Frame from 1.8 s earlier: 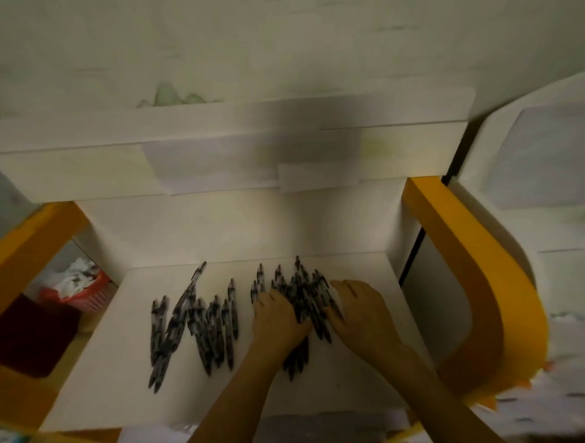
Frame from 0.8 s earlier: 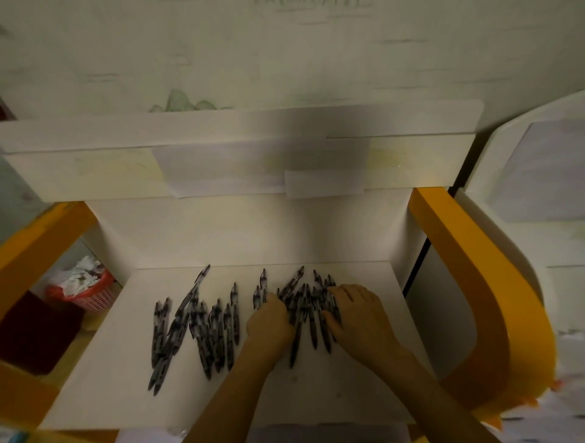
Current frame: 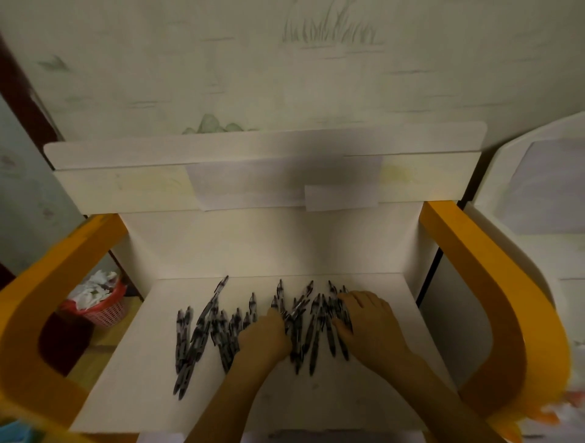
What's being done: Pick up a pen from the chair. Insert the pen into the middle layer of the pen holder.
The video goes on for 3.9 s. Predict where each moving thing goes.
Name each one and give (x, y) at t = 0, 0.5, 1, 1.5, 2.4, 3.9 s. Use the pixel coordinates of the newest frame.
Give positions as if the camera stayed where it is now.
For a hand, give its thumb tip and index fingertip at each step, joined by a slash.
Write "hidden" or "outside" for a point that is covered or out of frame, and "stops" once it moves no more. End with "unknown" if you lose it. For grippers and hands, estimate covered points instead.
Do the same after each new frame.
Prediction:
bunch of black pens: (277, 322) (300, 267) (566, 219) hidden outside outside
left hand: (285, 332)/(278, 323) (306, 272)/(299, 271) (577, 232)/(578, 226) unknown
right hand: (335, 323)/(342, 300) (353, 285)/(365, 254) outside unknown

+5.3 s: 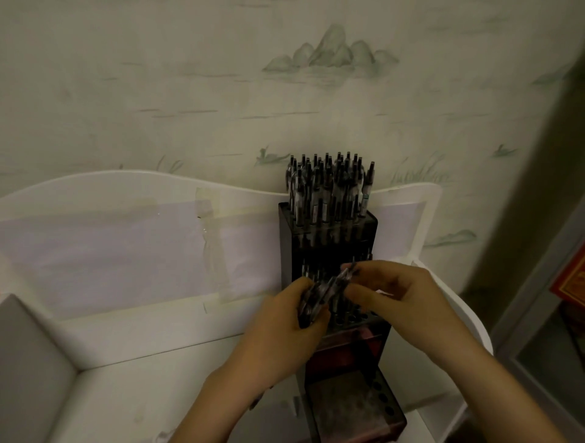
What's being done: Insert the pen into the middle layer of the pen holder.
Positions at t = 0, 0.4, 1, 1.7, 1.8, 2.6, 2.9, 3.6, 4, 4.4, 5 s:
bunch of black pens: (313, 303) (311, 312) (307, 296) (307, 296) (307, 296) (315, 296) (328, 303) (303, 301) (297, 302) (297, 311) (268, 340)
black gel pen: (333, 287) (382, 258) (365, 278) (369, 274) (370, 275) (365, 284) hidden hidden hidden hidden hidden
black gel pen: hidden hidden hidden hidden hidden hidden (344, 291) (382, 276) (370, 290) (368, 280) (368, 280)
left hand: (330, 305)/(335, 305) (329, 314)/(334, 310) (325, 296)/(327, 297) (324, 297)/(326, 299) (324, 298)/(325, 298) (332, 299)/(335, 298) (345, 306)/(347, 305) (320, 299)/(321, 300) (313, 300)/(313, 305) (316, 312)/(318, 311) (290, 343)/(281, 337)
right hand: (348, 289)/(343, 272) (419, 241)/(403, 236) (371, 261)/(366, 254) (377, 260)/(372, 251) (378, 261)/(373, 251) (366, 280)/(374, 263) (358, 290)/(346, 277) (391, 262)/(382, 260) (372, 284)/(380, 281) (337, 303)/(334, 289) (323, 288)/(311, 284)

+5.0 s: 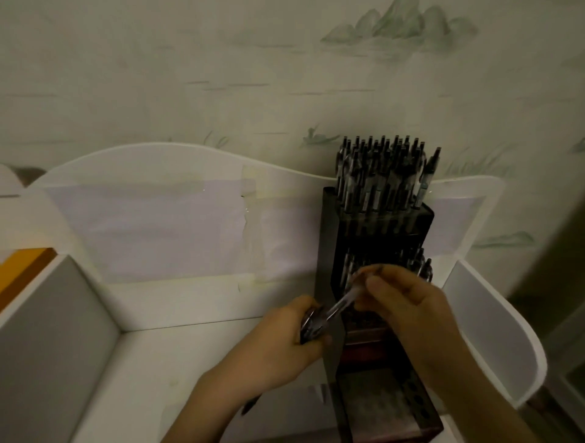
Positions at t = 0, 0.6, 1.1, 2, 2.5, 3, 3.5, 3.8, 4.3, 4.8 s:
bunch of black pens: (309, 328) (295, 325) (288, 318) (315, 336) (307, 317) (314, 312) (346, 311) (357, 318) hidden hidden
black gel pen: (342, 303) (371, 285) (356, 301) hidden hidden hidden hidden hidden hidden hidden
black gel pen: hidden hidden hidden (338, 329) (400, 286) (373, 301) hidden hidden hidden hidden
black gel pen: hidden hidden hidden hidden hidden hidden (360, 307) (377, 311) (412, 287) (388, 300)
left hand: (332, 333)/(324, 326) (305, 336)/(308, 320) (306, 315)/(302, 314) (342, 345)/(336, 331) (338, 323)/(320, 321) (335, 313)/(326, 316) (363, 320)/(364, 318) (367, 327)/(374, 330) (348, 294)/(363, 297) (337, 307)/(344, 312)
right hand: (372, 281)/(359, 275) (384, 269)/(378, 254) (358, 294)/(359, 280) (359, 318)/(353, 311) (416, 272)/(414, 256) (372, 291)/(374, 278) (361, 317)/(359, 304) (398, 305)/(392, 294) (430, 271)/(426, 251) (393, 294)/(391, 276)

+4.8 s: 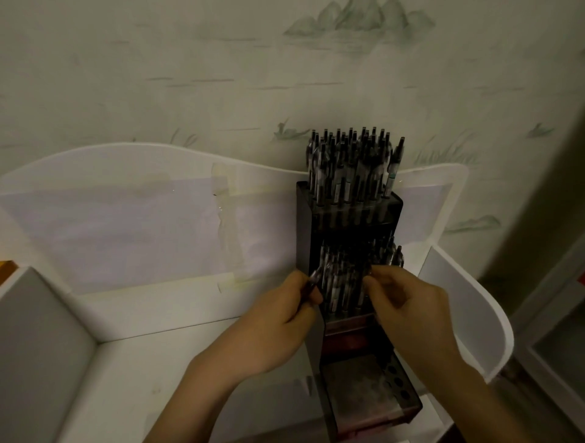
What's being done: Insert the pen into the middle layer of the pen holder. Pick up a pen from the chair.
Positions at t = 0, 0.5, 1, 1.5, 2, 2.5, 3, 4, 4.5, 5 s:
black gel pen: (307, 290) (339, 309) (416, 261) (385, 277) (382, 286) hidden hidden hidden hidden hidden
left hand: (312, 299)/(320, 303) (350, 312)/(362, 317) (329, 291)/(333, 271) (319, 286)/(316, 252) (329, 295)/(325, 257) (261, 322)/(248, 281) outside outside outside outside
right hand: (367, 282)/(364, 265) (362, 311)/(354, 291) (434, 252)/(438, 243) (384, 272)/(389, 259) (379, 285)/(382, 270) (281, 317)/(279, 272) outside outside outside outside

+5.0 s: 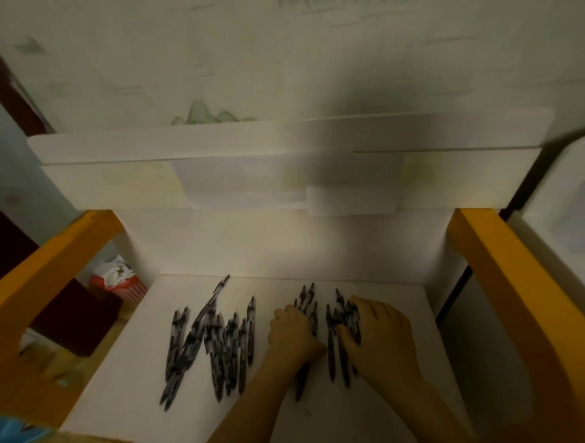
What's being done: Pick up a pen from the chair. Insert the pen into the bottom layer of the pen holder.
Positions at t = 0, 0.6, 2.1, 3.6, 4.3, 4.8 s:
bunch of black pens: (304, 324) (299, 310) hidden outside outside outside
left hand: (325, 348)/(292, 315) (300, 318)/(292, 313) unknown

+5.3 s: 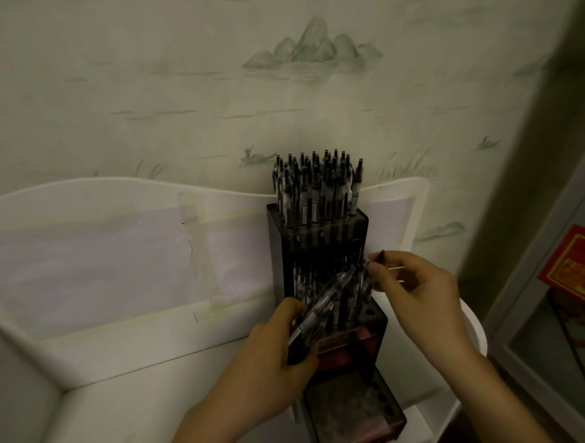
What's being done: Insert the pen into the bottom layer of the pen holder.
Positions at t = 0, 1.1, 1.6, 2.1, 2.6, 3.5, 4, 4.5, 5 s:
bunch of black pens: (311, 324) (326, 332) (320, 333) (308, 331) (311, 325) (312, 353) (269, 373) (260, 380) (272, 380)
black gel pen: hidden (343, 308) (385, 266) (385, 284) (372, 288) (373, 292) stops
black gel pen: hidden hidden hidden hidden hidden (323, 336) (340, 352) (311, 390) (311, 391)
left hand: (316, 344)/(317, 328) (338, 350)/(338, 332) (333, 347)/(334, 336) (322, 343)/(324, 337) (323, 337)/(323, 331) (327, 364)/(332, 343) (288, 370)/(284, 372) (279, 378)/(276, 375) (291, 380)/(286, 375)
right hand: (372, 266)/(371, 255) (364, 298)/(351, 293) (429, 244)/(409, 242) (396, 264)/(394, 259) (375, 271)/(377, 272) (336, 331)/(326, 323) (353, 346)/(349, 337) (310, 381)/(311, 367) (309, 383)/(317, 376)

